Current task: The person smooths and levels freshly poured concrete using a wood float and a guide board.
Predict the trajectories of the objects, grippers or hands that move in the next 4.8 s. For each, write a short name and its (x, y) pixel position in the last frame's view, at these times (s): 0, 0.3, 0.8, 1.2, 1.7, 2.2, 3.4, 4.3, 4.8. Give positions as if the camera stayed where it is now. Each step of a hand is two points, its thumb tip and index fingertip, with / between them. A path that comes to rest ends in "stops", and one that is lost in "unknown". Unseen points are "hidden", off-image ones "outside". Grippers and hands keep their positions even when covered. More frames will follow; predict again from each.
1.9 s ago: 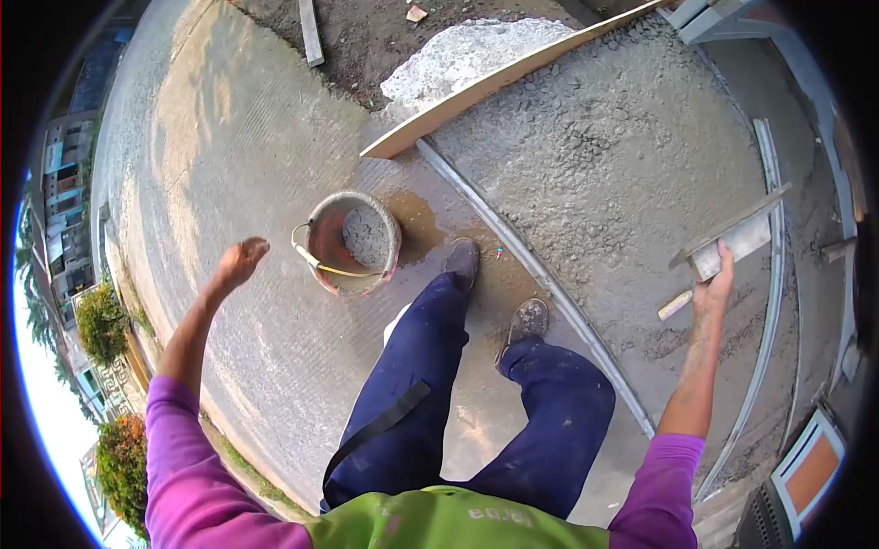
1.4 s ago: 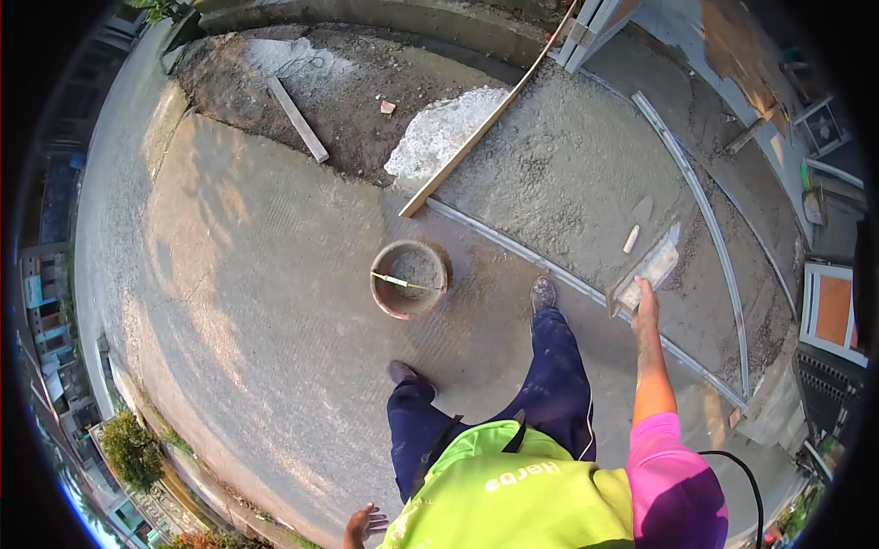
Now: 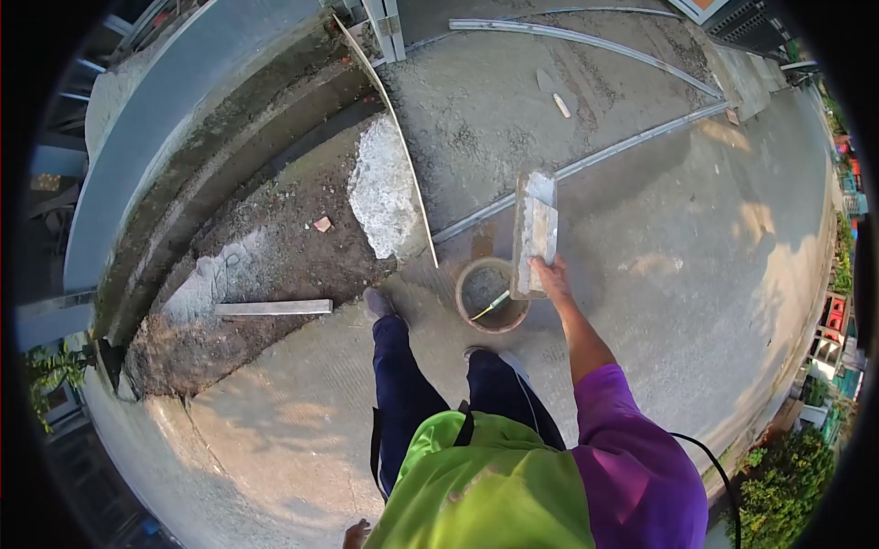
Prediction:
wooden concrete float: (536, 233) (502, 225) (450, 159) (424, 113) (406, 89) (406, 96) (402, 82) (427, 85) (413, 86)
long plywood guide board: (401, 135) (401, 135) (401, 135) (395, 124) (390, 113) (389, 110) (387, 98) stops
left hand: (365, 511)/(371, 515) (247, 347)/(252, 353) (362, 140)/(364, 149) (396, 96)/(386, 99) (385, 89)/(382, 92) (386, 89)/(385, 93) (384, 88)/(379, 95) (406, 100)/(406, 106) (410, 96)/(411, 103)
right hand: (534, 259)/(538, 252) (502, 252)/(515, 248) (451, 183)/(465, 182) (427, 132)/(437, 129) (405, 99)/(415, 94) (402, 104)/(411, 96) (397, 86)/(405, 82) (421, 86)/(431, 85) (410, 90)/(418, 86)

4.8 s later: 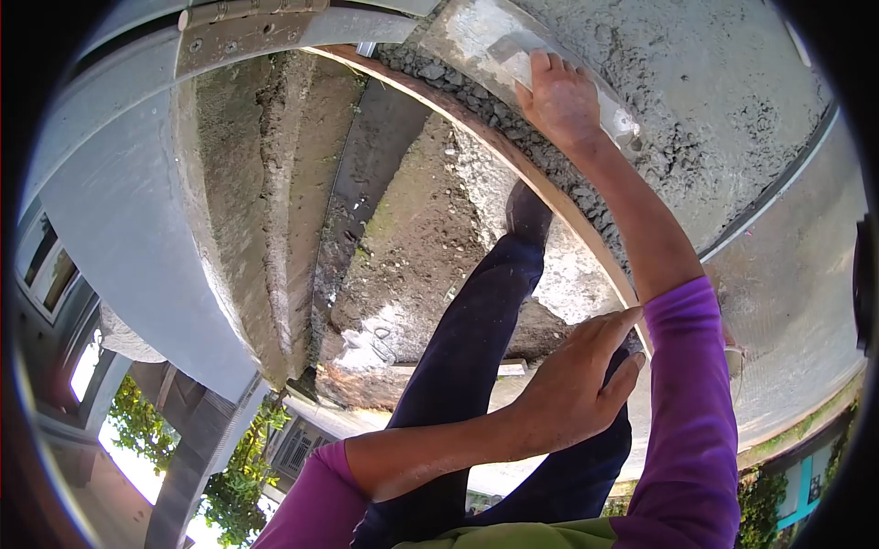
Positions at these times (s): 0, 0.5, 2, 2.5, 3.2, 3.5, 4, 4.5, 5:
wooden concrete float: (525, 69) (540, 99) (561, 51) (583, 75) (624, 149) (641, 170) (663, 120) (622, 117) (572, 84)
long plywood guide board: (508, 151) (497, 145) (512, 156) (528, 174) (562, 192) (562, 192) (562, 192) (562, 192) (507, 150)
left hand: (638, 362)/(629, 311) (460, 113)/(462, 118) (452, 108)/(450, 113) (452, 110)/(459, 114) (616, 385)/(603, 325) (622, 380)/(615, 333) (647, 375)/(650, 313) (637, 389)/(641, 329) (422, 93)/(429, 102)
right hand: (523, 85)/(540, 64) (536, 119)/(558, 102) (565, 70)/(586, 45) (579, 96)/(603, 84) (614, 169)/(635, 151) (634, 190)/(655, 182) (660, 131)/(683, 128) (615, 133)/(639, 127) (572, 99)/(594, 84)

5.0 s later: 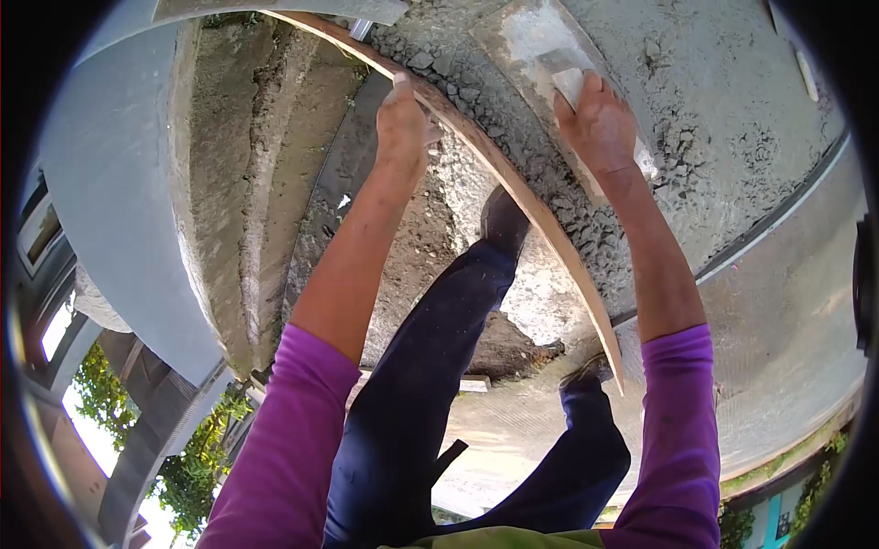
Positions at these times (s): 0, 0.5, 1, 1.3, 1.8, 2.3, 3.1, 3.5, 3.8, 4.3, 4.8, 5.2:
wooden concrete float: (563, 85) (518, 79) (539, 99) (514, 96) (467, 55) (498, 96) (517, 113) (528, 111) (547, 96) (572, 86) (505, 72) (555, 92)
long plywood guide board: (488, 151) (489, 149) (514, 172) (490, 143) (470, 115) (473, 110) (493, 139) (490, 137) (497, 131) (503, 140) stops
left hand: (404, 77)/(413, 91) (390, 69)/(397, 71) (384, 56)/(410, 73) (372, 61)/(402, 74) (370, 60)/(407, 70) (368, 70)/(409, 62) (399, 84)/(445, 52) (393, 86)/(439, 73) (400, 81)/(439, 82) (399, 82)/(434, 78) (396, 85)/(436, 83) (396, 84)/(439, 84)
right hand: (561, 101)/(586, 87) (516, 96)/(539, 76) (507, 79)/(539, 57) (501, 94)/(531, 76) (458, 63)/(492, 50) (482, 89)/(521, 76) (506, 111)/(535, 93) (512, 110)/(540, 90) (544, 79)/(580, 65) (564, 73)/(601, 50) (493, 67)/(529, 44) (545, 70)/(572, 50)

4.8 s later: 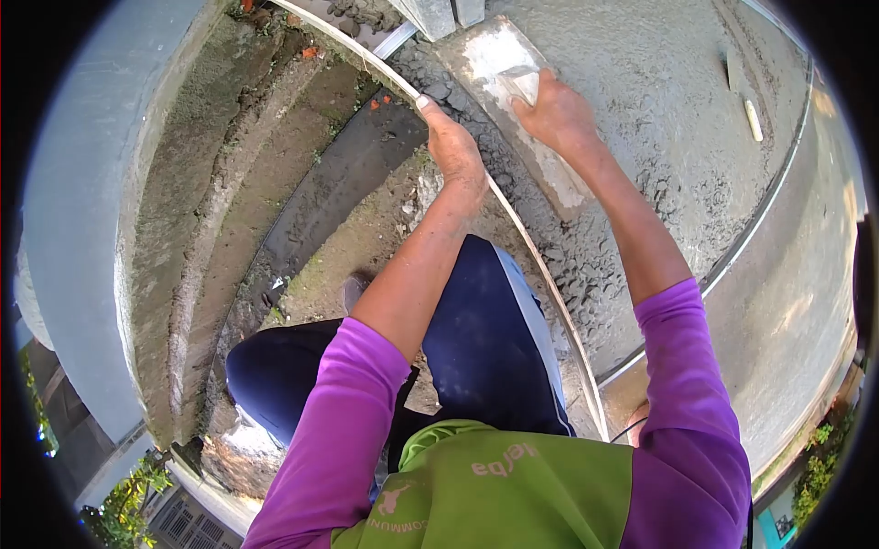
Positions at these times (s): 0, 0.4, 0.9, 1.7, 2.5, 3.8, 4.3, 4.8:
wooden concrete float: (522, 113) (569, 133) (552, 113) (528, 115) (533, 142) (508, 116) (545, 161) (497, 106)
right hand: (514, 104)/(546, 90) (568, 107)/(585, 98) (543, 101)/(570, 92) (524, 104)/(553, 90) (529, 131)/(557, 120) (503, 112)/(527, 98) (547, 158)/(571, 147) (485, 96)/(511, 77)

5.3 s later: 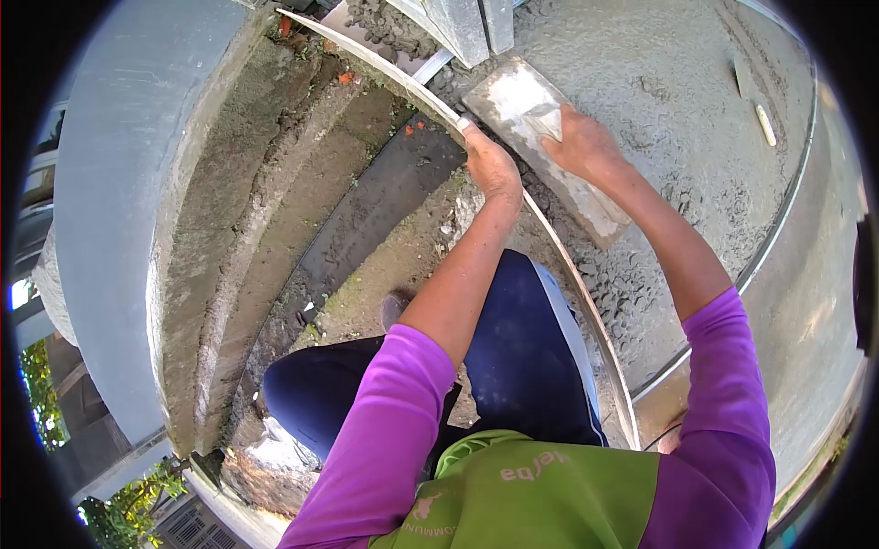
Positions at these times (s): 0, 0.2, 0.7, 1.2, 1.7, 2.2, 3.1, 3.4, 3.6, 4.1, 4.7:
wooden concrete float: (552, 144) (525, 127) (533, 139) (536, 146) (524, 121) (609, 103) (601, 171) (618, 170) (622, 146) (646, 141) (598, 103)
right hand: (546, 131)/(565, 114) (518, 110)/(539, 94) (526, 128)/(547, 111) (530, 143)/(551, 123) (517, 107)/(537, 89) (599, 74)/(619, 68) (598, 164)/(621, 151) (611, 145)/(635, 141) (619, 128)/(645, 125) (644, 119)/(667, 115) (594, 86)/(611, 69)

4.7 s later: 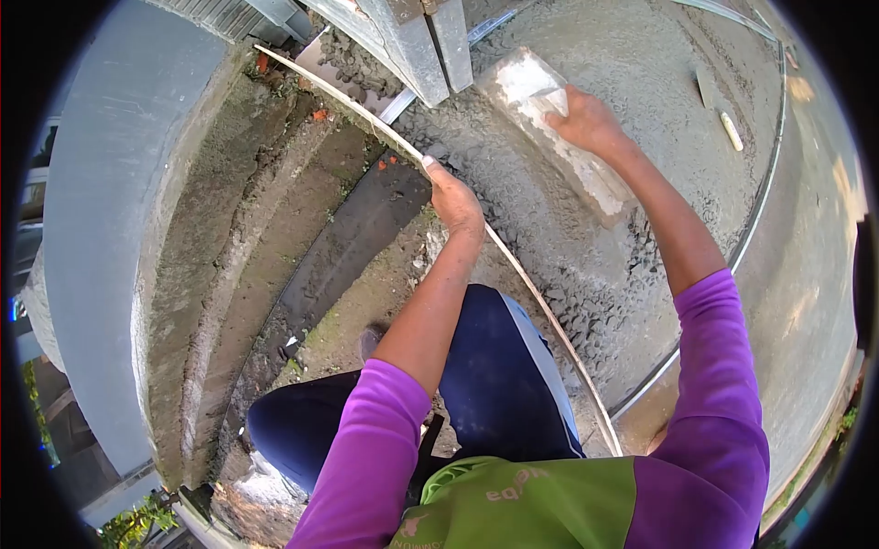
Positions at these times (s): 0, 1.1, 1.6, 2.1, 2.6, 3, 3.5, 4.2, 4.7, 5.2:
wooden concrete float: (556, 132) (519, 185) (525, 185) (544, 184) (494, 175) (484, 169) (483, 164) (507, 180) (633, 216) (648, 245)
long plywood guide board: (492, 233) (494, 233) (494, 236) (497, 237) (495, 236) (494, 235) (493, 234) (494, 235) (498, 243) (501, 253)
right hand: (551, 116)/(569, 96) (510, 172)/(524, 146) (519, 172)/(532, 147) (533, 168)/(552, 148) (487, 164)/(505, 143) (479, 158)/(496, 135) (481, 153)/(500, 131) (508, 181)/(522, 157) (635, 201)/(657, 209) (654, 231)/(672, 241)

